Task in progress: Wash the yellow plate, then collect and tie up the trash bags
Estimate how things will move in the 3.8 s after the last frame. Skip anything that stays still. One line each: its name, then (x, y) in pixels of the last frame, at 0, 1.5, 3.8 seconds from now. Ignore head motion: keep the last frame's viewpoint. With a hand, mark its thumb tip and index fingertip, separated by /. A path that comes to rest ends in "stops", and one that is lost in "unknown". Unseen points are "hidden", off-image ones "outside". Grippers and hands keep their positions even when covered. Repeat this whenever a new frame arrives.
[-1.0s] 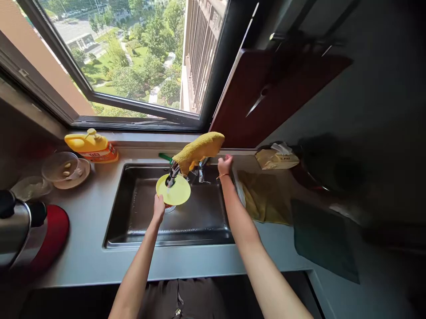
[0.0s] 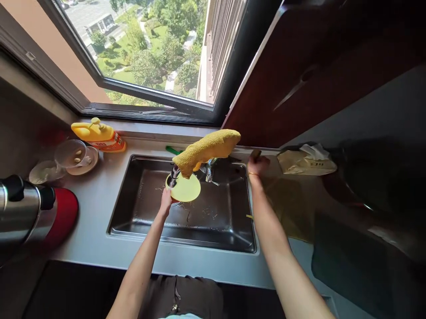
yellow plate: (184, 187) (170, 186) (178, 188)
yellow and green sponge: (256, 156) (163, 179) (173, 198)
left hand: (171, 187)/(173, 186) (156, 184)/(157, 180) (161, 182)/(165, 180)
right hand: (253, 160)/(253, 162) (162, 188)/(157, 181) (177, 203)/(170, 202)

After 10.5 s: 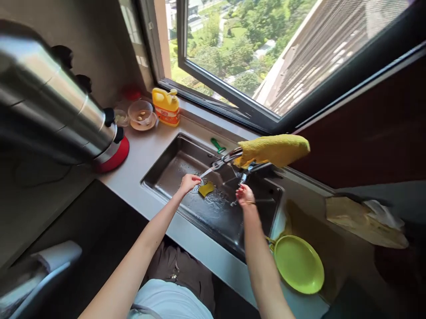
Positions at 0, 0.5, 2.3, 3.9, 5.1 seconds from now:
left hand: (202, 183)/(202, 182) (173, 196)/(176, 193) outside outside outside
right hand: (239, 182)/(242, 189) (198, 208)/(198, 199) outside unknown

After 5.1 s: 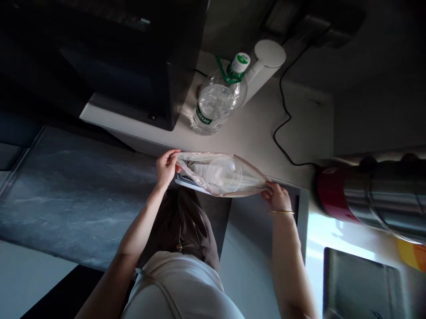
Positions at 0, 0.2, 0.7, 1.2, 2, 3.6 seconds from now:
white plastic trash bag: (218, 174) (211, 172) (198, 167) (216, 171) (203, 169) (203, 166)
left hand: (177, 155)/(180, 152) (177, 155)/(179, 153) (170, 152)/(172, 152) (238, 173)/(241, 170) (197, 160)/(196, 162) (185, 160)/(179, 157)
right hand: (264, 180)/(274, 192) (245, 175)/(253, 187) (226, 165)/(232, 179) (246, 176)/(250, 188) (200, 155)/(203, 168) (248, 177)/(241, 182)

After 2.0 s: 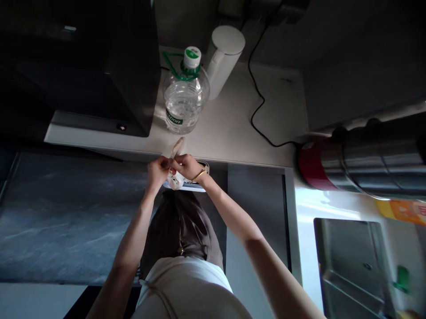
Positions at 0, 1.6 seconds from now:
left hand: (171, 164)/(170, 166) (158, 167)/(153, 165)
right hand: (168, 160)/(175, 172) (227, 169)/(222, 175)

